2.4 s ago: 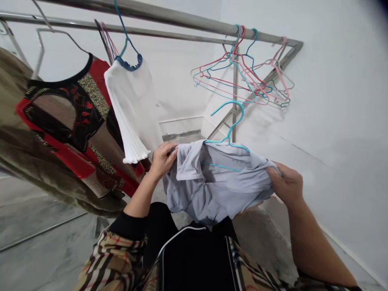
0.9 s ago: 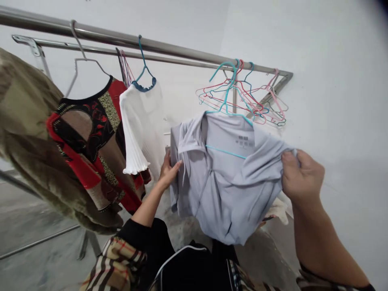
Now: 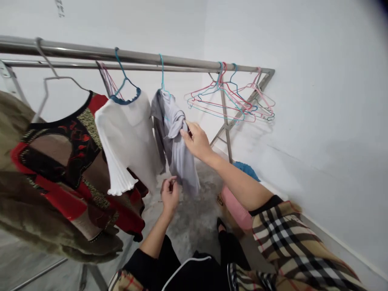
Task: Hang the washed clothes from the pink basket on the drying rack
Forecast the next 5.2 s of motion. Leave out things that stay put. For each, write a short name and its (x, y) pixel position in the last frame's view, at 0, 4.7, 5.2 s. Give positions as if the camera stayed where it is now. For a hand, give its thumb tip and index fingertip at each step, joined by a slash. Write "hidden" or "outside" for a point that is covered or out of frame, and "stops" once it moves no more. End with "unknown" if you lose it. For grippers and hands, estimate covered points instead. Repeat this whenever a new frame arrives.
white ribbed short-sleeve top: hidden (235, 223) (251, 212)
left hand: (176, 183)/(177, 178) (223, 222)/(216, 199) (220, 222)/(213, 206)
right hand: (181, 130)/(181, 125) (262, 192)/(245, 189) (274, 194)/(257, 188)

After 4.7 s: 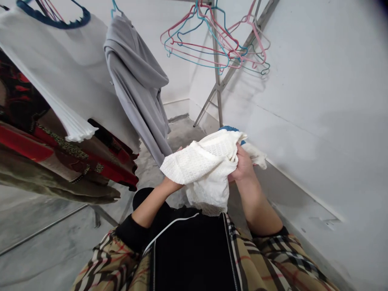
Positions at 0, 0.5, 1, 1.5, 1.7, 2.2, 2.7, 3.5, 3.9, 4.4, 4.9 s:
white ribbed short-sleeve top: (206, 166) (220, 156) (219, 170) (202, 159) (195, 161) (168, 171) (174, 172) (184, 173) (192, 176) (187, 178) (207, 181)
turquoise hanger: (197, 28) (197, 28) (197, 28) (197, 28) (197, 28) (197, 28) (186, 0) (225, 189) (225, 186) (222, 184) (224, 177)
left hand: (196, 166)/(192, 150) (194, 167)/(191, 157) (208, 162)/(209, 159) (183, 138)/(182, 139) (179, 144)/(178, 144) (175, 148)/(174, 151) (171, 153)/(170, 154) (179, 149)/(176, 150) (184, 153)/(180, 154) (191, 157)/(190, 158) (204, 170)/(209, 163)
right hand: (231, 137)/(218, 138) (240, 135)/(227, 133) (231, 144)/(223, 144) (227, 141)/(226, 139) (218, 141)/(217, 142) (221, 63)/(225, 56) (198, 32)/(197, 44) (230, 188)/(225, 191) (230, 186)/(223, 189) (225, 184)/(219, 189) (218, 172)/(216, 180)

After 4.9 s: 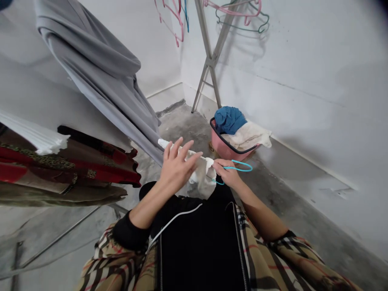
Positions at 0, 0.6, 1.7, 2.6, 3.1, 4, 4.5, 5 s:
white ribbed short-sleeve top: (200, 174) (185, 167) (191, 162) (207, 160) (203, 157) (190, 123) (145, 63) (136, 68)
turquoise hanger: (217, 168) (208, 146) (197, 141) (213, 116) (194, 128) outside outside outside
left hand: (195, 163)/(201, 155) (175, 148)/(178, 143) (163, 150)/(166, 144) (144, 138)/(144, 137) (163, 142)/(166, 136) (147, 138)/(141, 128) (147, 144)/(144, 134) (173, 146)/(174, 140)
right hand: (212, 163)/(211, 171) (219, 160)/(220, 160) (225, 152)/(222, 149) (240, 127)/(235, 123) (234, 130)/(227, 128) (222, 22)/(218, 49) outside/(130, 3) (197, 128)/(194, 122)

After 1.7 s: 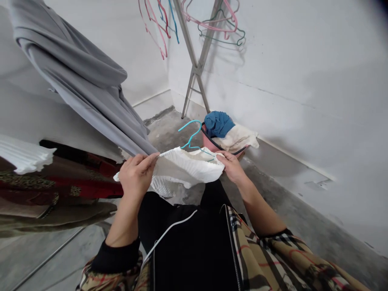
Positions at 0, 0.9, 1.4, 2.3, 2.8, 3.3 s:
white ribbed short-sleeve top: (185, 168) (200, 165) (196, 162) (181, 130) (133, 74) (124, 78)
turquoise hanger: (189, 147) (204, 123) (186, 135) (111, 4) outside outside
left hand: (156, 159)/(158, 153) (134, 148)/(135, 146) (155, 151)/(158, 144) (138, 147)/(131, 137) (138, 153)/(135, 144) (165, 153)/(166, 147)
right hand: (217, 155)/(214, 153) (229, 131)/(224, 128) (223, 135)/(217, 133) (204, 41)/(203, 63) outside/(115, 19) (189, 134)/(185, 128)

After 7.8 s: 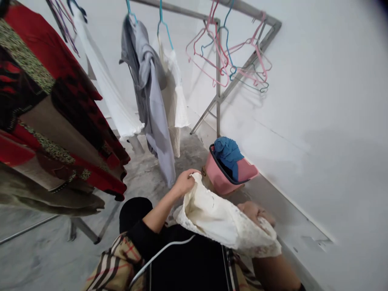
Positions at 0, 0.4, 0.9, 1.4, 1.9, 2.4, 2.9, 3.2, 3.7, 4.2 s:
cream lace top: (224, 222) (206, 193) (171, 199) (177, 193) (175, 189) (186, 186) (182, 181) (192, 197) (190, 189) (208, 203)
light pink hanger: (205, 50) (205, 50) (204, 44) (226, 94) (249, 147) (240, 208) (210, 198) (222, 195) (215, 201) (208, 191)
left hand: (200, 178)/(202, 176) (185, 186)/(188, 182) (191, 170)/(176, 179) (188, 168)/(185, 170) (184, 159)/(183, 158) (188, 162)/(186, 157) (201, 195)/(205, 196) (190, 179)/(195, 180) (205, 199)/(213, 198) (208, 191)/(211, 180)

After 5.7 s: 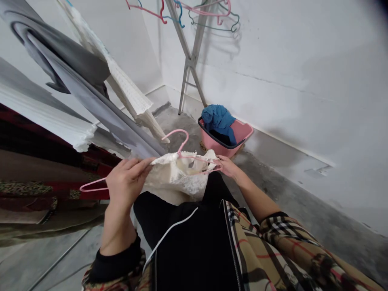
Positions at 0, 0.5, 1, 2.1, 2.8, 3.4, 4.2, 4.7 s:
cream lace top: (181, 175) (176, 173) (181, 172) (182, 169) (191, 172) (196, 178) (206, 176) (194, 110)
light pink hanger: (170, 166) (156, 154) (157, 157) (166, 157) (188, 147) (186, 155) (197, 145) (153, 45)
left hand: (151, 165)/(154, 158) (134, 161)/(135, 156) (137, 164)/(138, 160) (145, 165)/(148, 161) (131, 158)/(129, 154) (153, 158)/(152, 157) (167, 157)/(166, 150) (161, 162)/(160, 155)
right hand: (212, 161)/(212, 160) (216, 157)/(211, 155) (221, 152)/(219, 148) (221, 150)/(216, 147) (226, 150)/(219, 147) (222, 160)/(215, 157) (251, 154)/(248, 153) (216, 63)/(217, 59)

